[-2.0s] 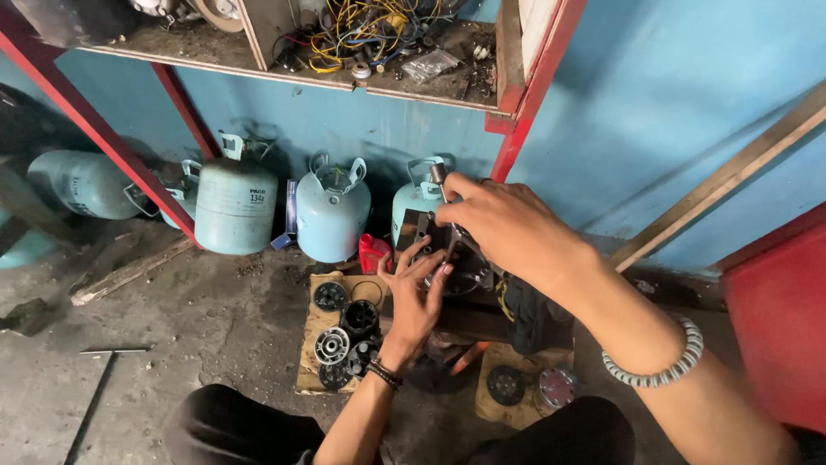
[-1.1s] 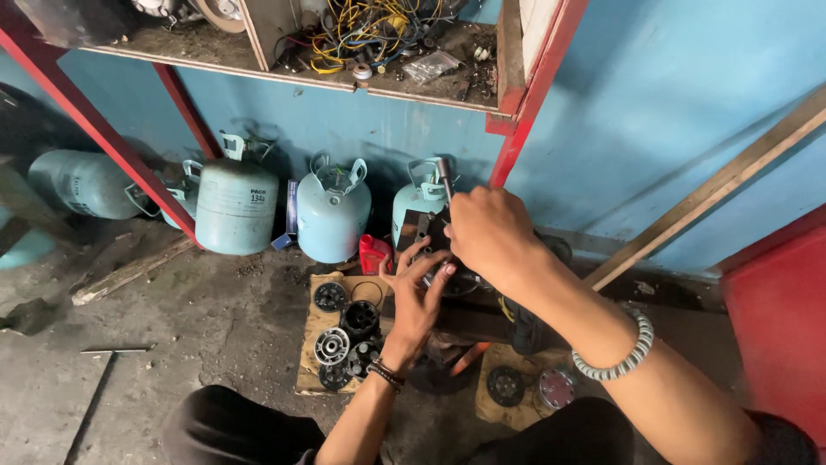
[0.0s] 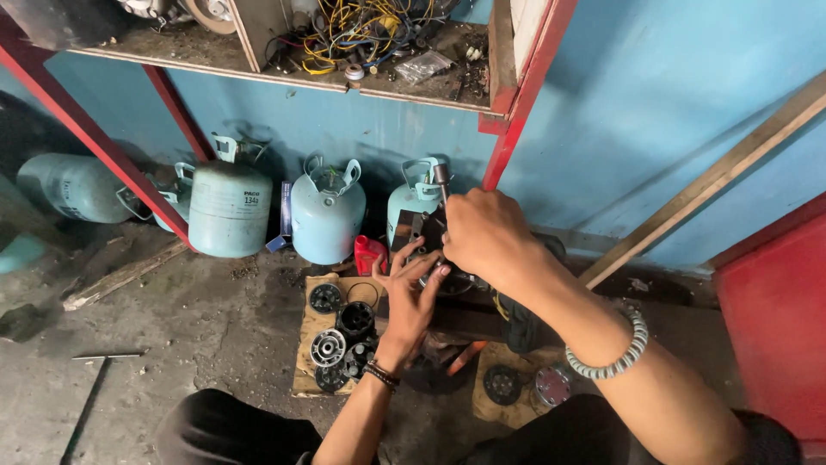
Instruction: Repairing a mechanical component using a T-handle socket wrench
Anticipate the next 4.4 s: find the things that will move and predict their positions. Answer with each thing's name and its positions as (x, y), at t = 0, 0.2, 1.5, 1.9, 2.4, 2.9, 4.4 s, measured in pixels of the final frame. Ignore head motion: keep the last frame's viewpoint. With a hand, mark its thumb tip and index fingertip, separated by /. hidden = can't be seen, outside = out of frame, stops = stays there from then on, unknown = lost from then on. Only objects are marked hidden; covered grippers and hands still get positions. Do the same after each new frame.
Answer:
right hand: (449, 239)/(467, 232) (444, 236)/(464, 228) (444, 246)/(470, 233) (463, 221)/(454, 227) (441, 240)/(454, 234) (444, 233)/(471, 227) (443, 233)/(462, 224)

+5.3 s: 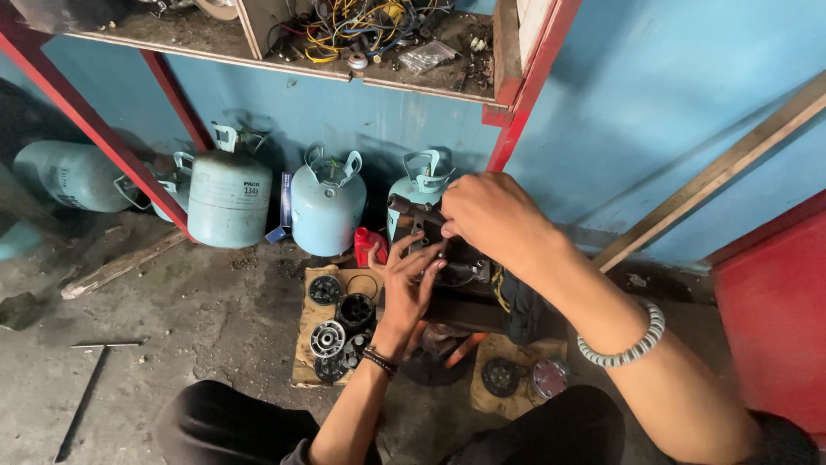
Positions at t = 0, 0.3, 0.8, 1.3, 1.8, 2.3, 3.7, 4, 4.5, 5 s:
three-way metal socket wrench: (444, 217) (448, 217) (450, 211) (452, 219) (452, 223) (441, 215) (546, 217) (562, 219) (567, 212) (558, 214)
right hand: (446, 228)/(473, 227) (449, 229)/(472, 223) (445, 221)/(461, 210) (480, 237)/(460, 218) (441, 239)/(467, 229) (440, 231)/(461, 213) (538, 221)/(556, 254) (556, 222)/(576, 248) (561, 213)/(570, 213) (551, 222)/(560, 213)

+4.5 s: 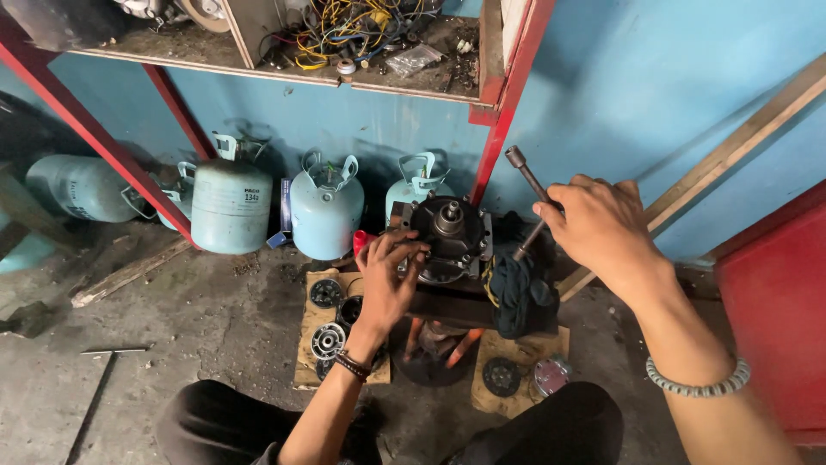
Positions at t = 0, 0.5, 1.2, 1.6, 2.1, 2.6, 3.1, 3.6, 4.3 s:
three-way metal socket wrench: (550, 207) (541, 209) (446, 219) (435, 223) (428, 221) (430, 213) stops
right hand: (543, 207)/(554, 208) (535, 217)/(544, 208) (447, 228)/(451, 218) (433, 235)/(441, 225) (435, 232)/(443, 221) (417, 225)/(437, 207) (420, 212)/(450, 179) (442, 226)/(435, 218) (431, 224)/(444, 213)

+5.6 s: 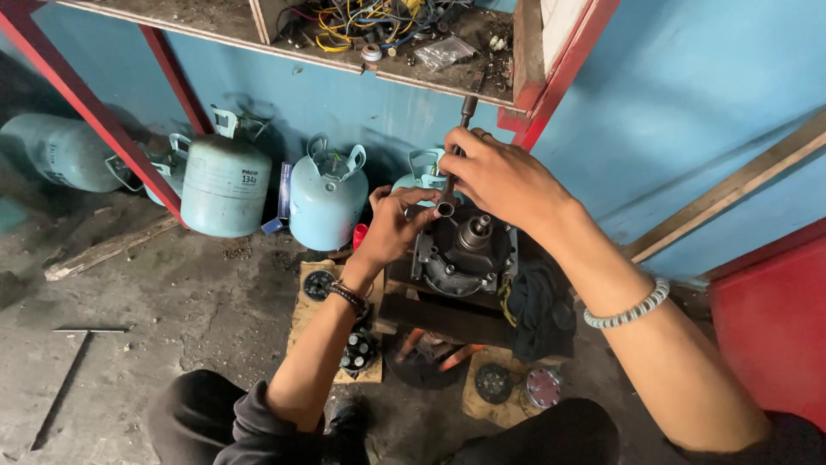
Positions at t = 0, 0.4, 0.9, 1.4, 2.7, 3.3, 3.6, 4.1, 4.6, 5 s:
right hand: (463, 184)/(455, 169) (464, 192)/(458, 175) (443, 182)/(466, 172) (458, 156)/(461, 111) (444, 152)/(469, 145) (444, 177)/(465, 169) (451, 166)/(465, 160) (450, 179)/(457, 168) (453, 169)/(464, 175) (463, 170)/(447, 151)

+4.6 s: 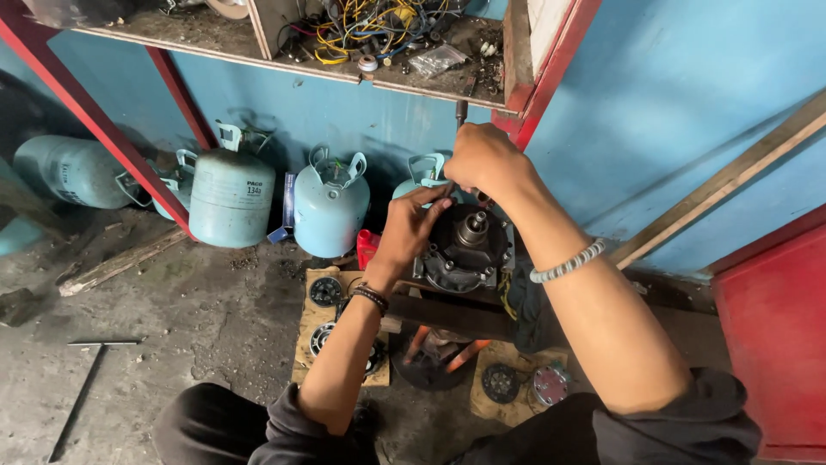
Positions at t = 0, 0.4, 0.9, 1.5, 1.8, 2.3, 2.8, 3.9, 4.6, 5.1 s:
three-way metal socket wrench: (462, 160) (456, 160) (453, 162) (458, 157) (454, 166) (446, 164) (452, 158) (457, 162) (455, 162) (443, 167)
right hand: (456, 173)/(467, 178) (465, 173)/(450, 155) (457, 175)/(467, 178) (465, 159)/(468, 146) (440, 177)/(448, 138) (448, 182)/(469, 186) (451, 173)/(465, 175) (451, 159)/(467, 154) (467, 170)/(457, 154) (448, 171)/(468, 165)

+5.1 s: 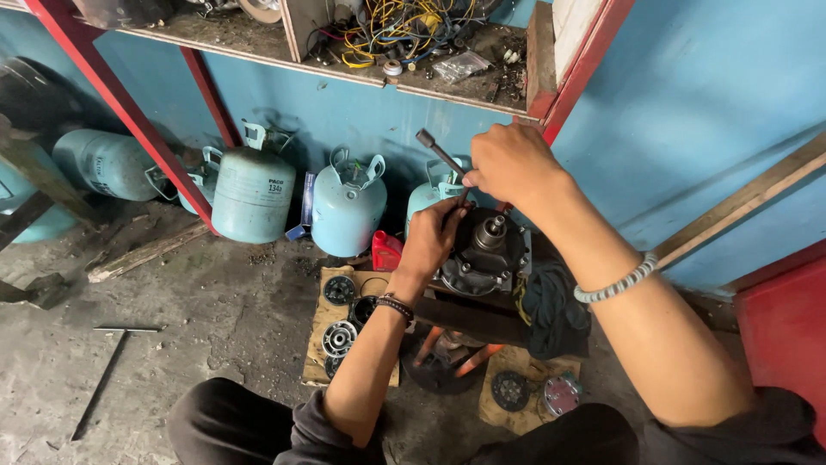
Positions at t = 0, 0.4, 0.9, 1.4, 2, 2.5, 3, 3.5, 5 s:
right hand: (469, 179)/(489, 173) (470, 163)/(481, 177) (488, 179)/(473, 160) (467, 173)/(485, 188) (476, 186)/(478, 168) (465, 170)/(479, 161) (465, 166)/(483, 166) (466, 183)/(477, 170) (462, 179)/(477, 176)

